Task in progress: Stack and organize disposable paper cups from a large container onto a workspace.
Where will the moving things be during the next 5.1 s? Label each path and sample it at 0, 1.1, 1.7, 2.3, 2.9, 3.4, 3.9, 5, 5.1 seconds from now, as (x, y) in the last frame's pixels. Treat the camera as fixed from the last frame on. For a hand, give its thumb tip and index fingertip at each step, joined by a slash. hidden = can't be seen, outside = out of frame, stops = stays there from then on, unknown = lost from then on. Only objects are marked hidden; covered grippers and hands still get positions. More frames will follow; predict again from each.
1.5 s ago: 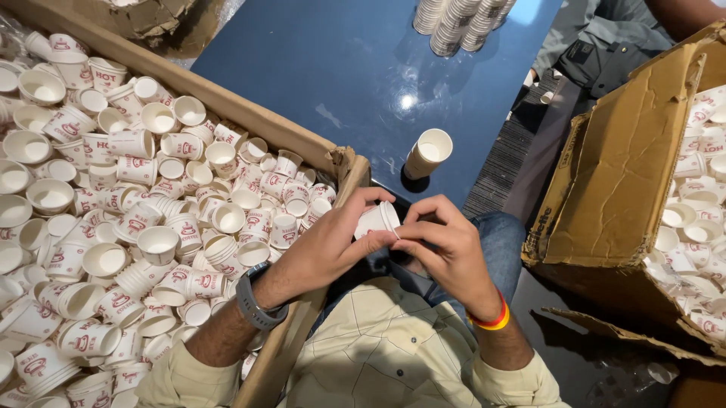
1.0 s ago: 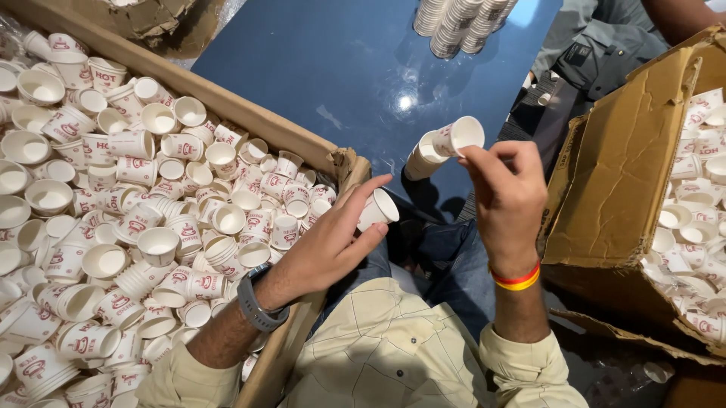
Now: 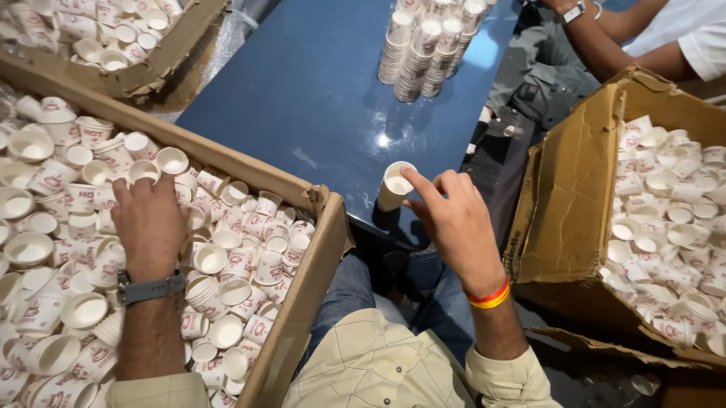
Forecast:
white paper cup: hidden (382, 272) (447, 192) (401, 179) (393, 184) (393, 184) hidden hidden hidden
white paper cup: hidden (375, 269) (367, 247) (373, 269) (376, 271) (437, 175) (394, 180) hidden hidden
white paper cup: hidden hidden hidden hidden hidden hidden hidden (405, 195) (427, 168)
left hand: (190, 215)/(168, 180) (366, 288)/(368, 239) (362, 263)/(361, 230) (375, 282)/(375, 249) (370, 279)/(362, 239) (228, 188)/(214, 170) (228, 206)/(222, 199) (277, 228)/(259, 197) (227, 225)/(207, 198)
right hand: (417, 206)/(406, 176) (370, 293)/(382, 261) (440, 194)/(455, 157) (398, 193)/(408, 182) (373, 283)/(393, 213) (411, 181)/(438, 177) (380, 196)/(403, 183) (412, 213)/(414, 202) (428, 189)/(435, 178)

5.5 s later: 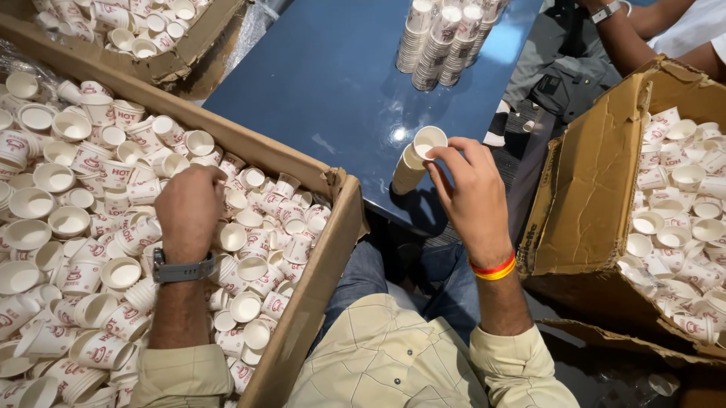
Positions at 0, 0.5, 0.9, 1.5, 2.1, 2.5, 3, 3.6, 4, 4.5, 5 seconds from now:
tall stack of paper cups: (410, 170) (410, 170) (410, 170) (410, 170) (410, 170) (414, 174) (413, 162) (444, 86) (411, 163) (431, 176) (431, 176)
white paper cup: hidden (306, 177) (314, 177) (373, 216) (428, 142) hidden hidden hidden hidden hidden hidden
white paper cup: hidden (298, 179) (305, 179) (350, 213) (367, 189) (425, 148) (423, 144) hidden hidden hidden hidden
left hand: (219, 192)/(224, 184) (300, 197)/(293, 166) (308, 192)/(294, 157) (356, 233)/(340, 190) (365, 207)/(361, 173) (437, 158)/(441, 127) (432, 154)/(433, 121) (390, 215)/(383, 192) (395, 207)/(392, 189) (418, 216)/(411, 205) (408, 212)/(393, 202)
right hand: (428, 164)/(436, 151) (420, 170)/(427, 155) (417, 167)/(427, 152) (374, 234)/(367, 194) (418, 160)/(438, 133) (386, 190)/(416, 145) (391, 192)/(405, 160) (424, 114)/(444, 95) (399, 189)/(416, 173) (438, 232)/(477, 176) (671, 346)/(694, 347)

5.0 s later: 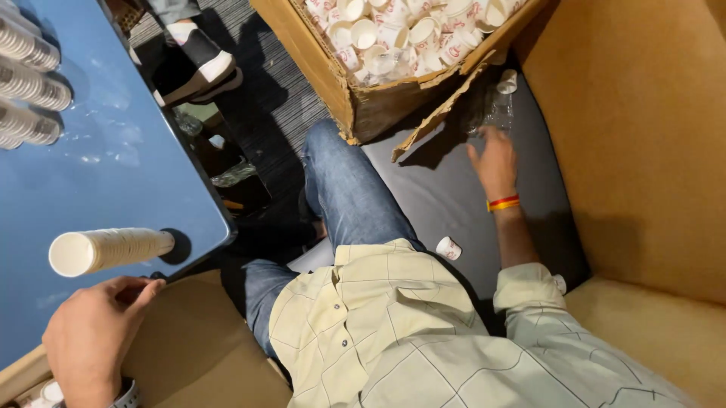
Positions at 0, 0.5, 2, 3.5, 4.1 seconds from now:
clear plastic sleeve: (493, 110) (438, 236) (268, 290) (247, 346) (263, 343)
left hand: (159, 286)/(141, 288) (204, 310)/(191, 292) (241, 289)/(242, 276) (280, 339)/(304, 278) (286, 345)/(301, 288)
right hand: (469, 143)/(480, 130) (429, 257)/(426, 255) (271, 247)/(267, 229) (288, 334)/(270, 321) (303, 334)/(282, 327)

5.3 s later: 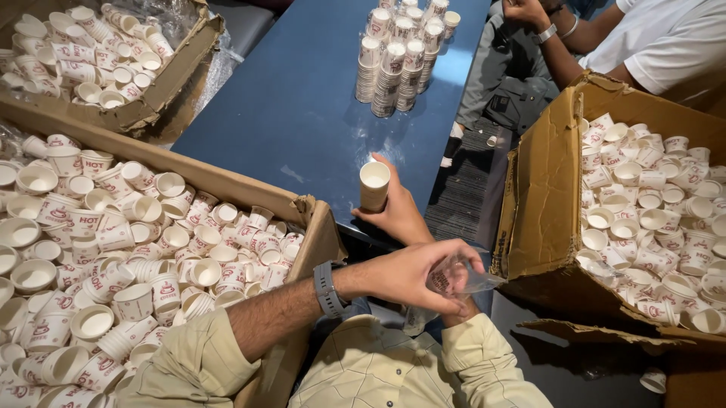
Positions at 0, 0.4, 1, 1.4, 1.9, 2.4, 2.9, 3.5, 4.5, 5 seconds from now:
tall stack of paper cups: (373, 188) (421, 188) (592, 221) (532, 224) (533, 234) (586, 202) (536, 224) (487, 232) (446, 245) (428, 255)
clear plastic sleeve: (456, 283) (459, 272) (455, 259) (446, 259) (445, 258) (451, 246) (443, 252) (430, 291) (418, 290) (413, 285)
left hand: (458, 313)/(478, 272) (463, 307)/(475, 259) (454, 279)/(458, 230) (461, 285)/(462, 229) (462, 286)/(462, 234) (467, 278)/(456, 219) (464, 278)/(457, 220) (470, 293)/(470, 244) (466, 275)/(458, 225) (464, 267)/(455, 214)
right hand: (352, 214)/(375, 153) (394, 213)/(419, 173) (509, 238)/(573, 184) (470, 260)/(509, 195) (467, 268)/(509, 206) (523, 229)/(567, 186) (460, 259)/(508, 202) (469, 276)/(471, 197) (467, 249)/(456, 240) (439, 274)/(434, 250)

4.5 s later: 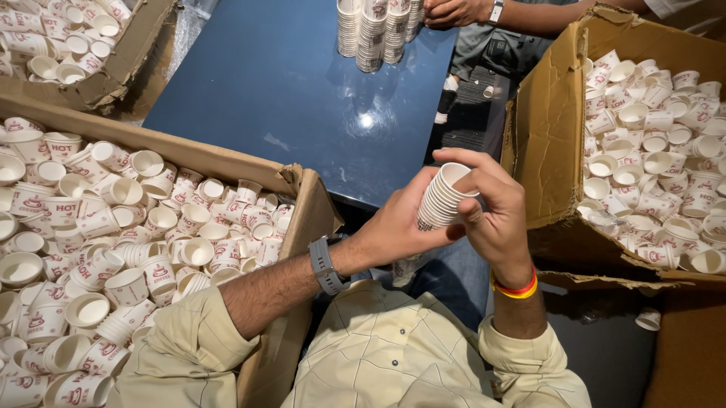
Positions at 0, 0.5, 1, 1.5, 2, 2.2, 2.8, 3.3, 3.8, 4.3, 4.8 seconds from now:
tall stack of paper cups: (441, 204) (423, 216) (419, 218) (430, 219) (442, 225) (438, 225) (410, 250) (407, 267) (412, 258) (401, 219) (408, 114)
clear plastic sleeve: (414, 252) (409, 247) (410, 244) (435, 212) (442, 225) (441, 221) (411, 253) (404, 271) (409, 263) (401, 223) (408, 114)
left hand: (463, 233)/(453, 182) (461, 225)/(450, 170) (454, 230)/(441, 171) (461, 240)/(430, 149) (454, 231)/(449, 192) (454, 249)/(452, 200) (452, 222)/(450, 217) (458, 263)/(456, 246) (455, 235)/(462, 237) (385, 156)/(411, 162) (419, 170)/(411, 151)
right hand: (463, 206)/(452, 197) (435, 235)/(429, 209) (433, 229)/(432, 220) (446, 191)/(455, 179) (442, 195)/(448, 187) (437, 228)/(444, 174) (465, 251)/(455, 213) (446, 252)/(450, 233) (453, 238)/(443, 209) (396, 233)/(396, 205) (394, 137)/(411, 115)

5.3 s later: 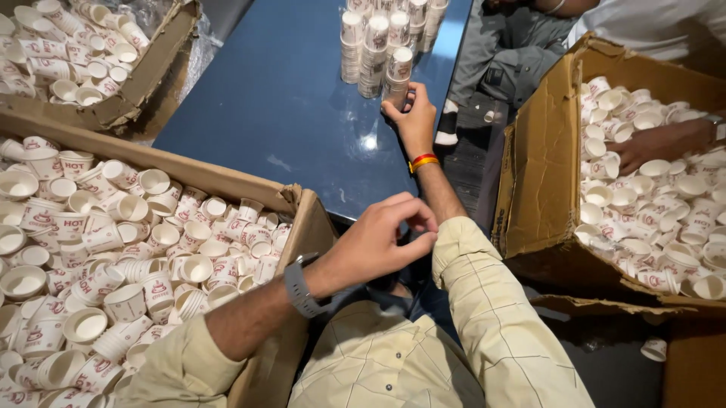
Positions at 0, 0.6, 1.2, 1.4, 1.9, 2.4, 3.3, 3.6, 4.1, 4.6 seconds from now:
white paper cup: hidden hidden hidden (246, 206) (158, 203) (294, 245) (365, 175) stops
white paper cup: hidden hidden hidden hidden hidden hidden (182, 219) (252, 227) (401, 153) (384, 162)
left hand: (433, 242)/(428, 232) (197, 242)/(167, 218) (202, 244)/(195, 221) (233, 234)/(225, 207) (165, 202)/(169, 193) (281, 239)/(293, 214) (177, 222)/(177, 212) (232, 224)/(237, 215) (212, 260)/(196, 230) (196, 243)/(192, 240)
right hand: (384, 103)/(404, 86) (381, 114)/(433, 75) (383, 155)/(403, 129) (382, 158)/(398, 137) (385, 163)/(395, 147) (302, 272)/(298, 256) (368, 202)/(390, 163) (316, 258)/(330, 216) (384, 167)/(392, 158) (372, 177)/(381, 169)

